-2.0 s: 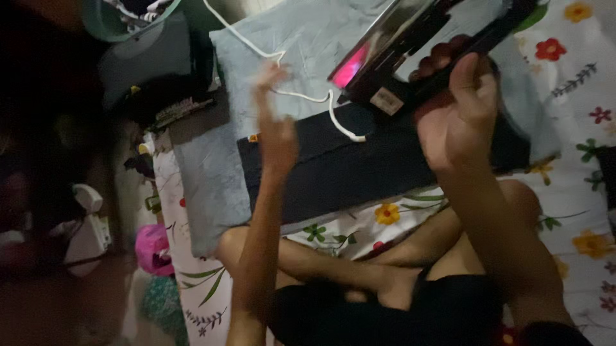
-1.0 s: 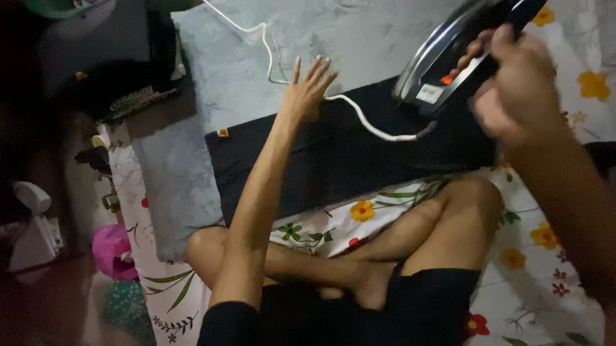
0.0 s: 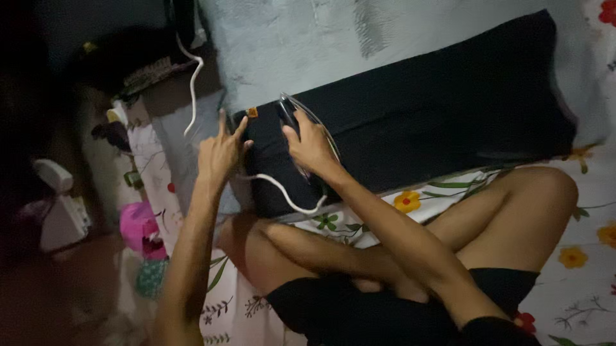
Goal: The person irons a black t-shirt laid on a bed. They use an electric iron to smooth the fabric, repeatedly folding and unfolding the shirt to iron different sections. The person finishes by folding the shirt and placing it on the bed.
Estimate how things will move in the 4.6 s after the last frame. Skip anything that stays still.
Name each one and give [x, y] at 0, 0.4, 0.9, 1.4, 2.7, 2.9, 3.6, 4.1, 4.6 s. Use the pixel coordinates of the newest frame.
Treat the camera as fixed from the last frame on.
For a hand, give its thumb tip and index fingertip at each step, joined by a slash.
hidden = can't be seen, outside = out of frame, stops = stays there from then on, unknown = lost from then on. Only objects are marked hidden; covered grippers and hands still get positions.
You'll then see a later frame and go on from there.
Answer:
black and chrome electric iron: [308, 144] [332, 139] [385, 111] [448, 103] [599, 31] [530, 15] [510, 72] stops
black t-shirt with orange tag: [404, 125] [404, 125] [404, 125] [404, 125] [404, 125] [404, 125] [416, 145] [453, 137] [425, 143]
left hand: [252, 142]/[245, 118] [268, 132]/[240, 127] [270, 134]/[241, 124] [303, 134]/[276, 108] [432, 37]/[427, 22] [426, 55]/[418, 54] [464, 175]/[467, 169] [551, 88]/[584, 83] [531, 96]/[527, 94]
right hand: [288, 130]/[298, 115] [323, 114]/[333, 101] [388, 88]/[395, 90] [466, 76]/[480, 70] [577, 22]/[571, 44] [556, 42]/[577, 41] [505, 130]/[514, 95] outside [531, 169]/[543, 175]

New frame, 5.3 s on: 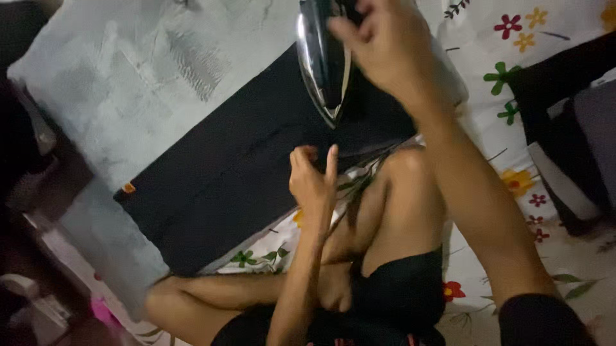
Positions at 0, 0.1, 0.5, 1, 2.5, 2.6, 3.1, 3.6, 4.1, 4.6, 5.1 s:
black and chrome electric iron: [325, 58] [325, 58] [345, 53] [324, 46] [338, 69] [335, 65] [343, 83] [336, 74] [309, 67] outside outside
black t-shirt with orange tag: [279, 149] [279, 149] [262, 144] [264, 146] [259, 145] [258, 146] [261, 149] [255, 147] [254, 147] [263, 138] [263, 137]
left hand: [335, 146]/[317, 155] [331, 142]/[315, 151] [324, 145]/[323, 153] [319, 152]/[319, 155] [314, 151]/[317, 161] stops
right hand: [343, 39]/[366, 25] [316, 38]/[341, 11] [338, 35]/outside [319, 38]/[322, 13] [336, 51]/[335, 14] [332, 45]/[333, 8] [341, 60]/[348, 22] [334, 48]/[340, 13] [304, 46]/[305, 17] outside outside

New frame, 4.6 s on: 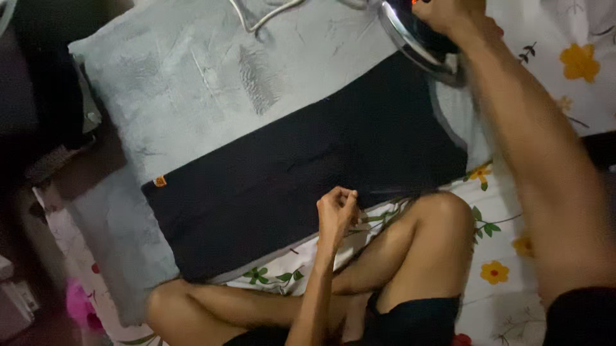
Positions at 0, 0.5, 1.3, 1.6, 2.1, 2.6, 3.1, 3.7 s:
black and chrome electric iron: [422, 29] [357, 10] [326, 42] stops
black t-shirt with orange tag: [313, 168] [313, 167] [304, 176] [311, 181] [325, 174] [324, 173] stops
left hand: [354, 191]/[355, 199] [357, 191]/[357, 197] [350, 199]/[365, 180] [361, 189]/[374, 179] [344, 112]/[345, 123] [351, 112]/[347, 123] [343, 114]/[331, 111] [354, 118]/[320, 105]
right hand: [417, 3]/outside outside [455, 163]/[435, 150] [439, 190]/[432, 180] [422, 71]/[426, 72] [443, 76]/[447, 78] [416, 79]/[429, 64] [435, 94]/[447, 81]

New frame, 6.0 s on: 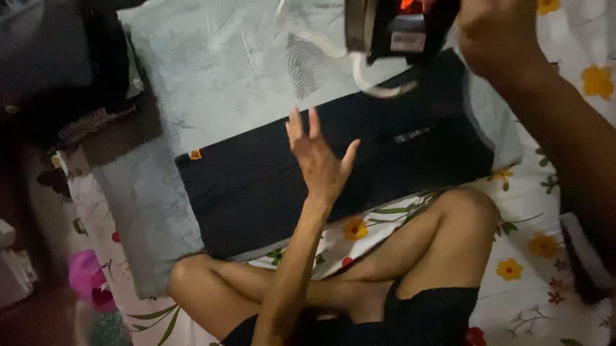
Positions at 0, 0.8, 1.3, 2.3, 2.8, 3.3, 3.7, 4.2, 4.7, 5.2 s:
black and chrome electric iron: [399, 19] [424, 137] [406, 147] [446, 121] [469, 63] [419, 6] [421, 11] [409, 32] stops
black t-shirt with orange tag: [342, 159] [342, 159] [342, 159] [342, 159] [342, 159] [342, 159] [342, 159] [349, 148] [362, 150] [390, 148]
left hand: [356, 142]/[315, 113] [341, 179]/[316, 178] [334, 168]/[321, 170] [363, 159]/[351, 160] [335, 132]/[336, 132] [254, 20]/[244, 6] [219, 150]/[210, 135] [225, 239]/[209, 246] [283, 242]/[276, 233] [385, 213]/[371, 213]
right hand: outside/[477, 1] [427, 111]/[430, 119] [402, 120]/[404, 126] [447, 95]/[454, 102] [483, 33]/[478, 45] outside [460, 11]/[456, 13] [206, 148]/[195, 132] [269, 108]/[254, 106] [366, 92]/[356, 85]

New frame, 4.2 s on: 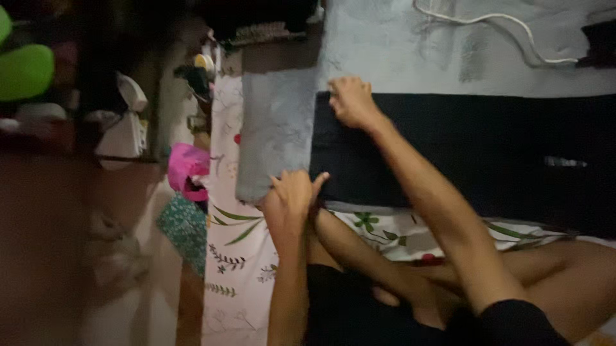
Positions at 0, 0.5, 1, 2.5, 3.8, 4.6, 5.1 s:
black and chrome electric iron: [601, 43] [601, 43] [601, 43] [601, 43] [601, 43] [601, 43] outside
black t-shirt with orange tag: [472, 157] [497, 162] [513, 175] [489, 167] [473, 175] [483, 182] [483, 182]
left hand: [319, 188]/[299, 189] [381, 212]/[381, 200] [490, 233]/[473, 227] [376, 98]/[371, 103] [351, 217]/[353, 202] [398, 143]/[386, 111] [357, 154]/[344, 150]
right hand: [333, 101]/[331, 84] [421, 85]/[410, 78] [519, 109]/[511, 99] [373, 213]/[373, 192] [439, 217]/[448, 215] [615, 97]/[614, 100] outside

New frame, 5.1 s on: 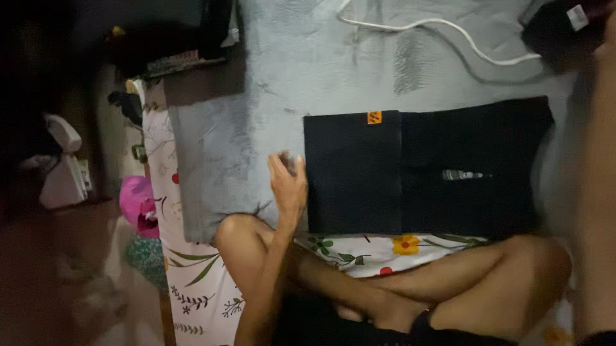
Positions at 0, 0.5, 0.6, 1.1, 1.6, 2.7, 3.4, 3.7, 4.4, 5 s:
black and chrome electric iron: [568, 27] [354, 120] [345, 155] [344, 169] [346, 131] [360, 148] [355, 139] [382, 133] [361, 131] [366, 130]
black t-shirt with orange tag: [424, 173] [404, 167] [414, 166] [409, 167] [405, 166] [404, 175] [412, 173] [404, 172] stops
left hand: [298, 159]/[286, 155] [312, 209]/[306, 210] [313, 209]/[308, 211] [316, 211]/[308, 209] [315, 211]/[309, 210] [287, 115]/[289, 116] [306, 110]/[303, 115] [303, 108]/[299, 116] stops
right hand: [550, 14]/[567, 3] [389, 144]/[355, 119] [361, 171]/[328, 152] [345, 176]/[322, 160] [339, 132]/[324, 114] [353, 151]/[353, 135] [337, 130]/[349, 121] [367, 116]/[381, 116] [347, 126]/[360, 118] [349, 123]/[362, 117]

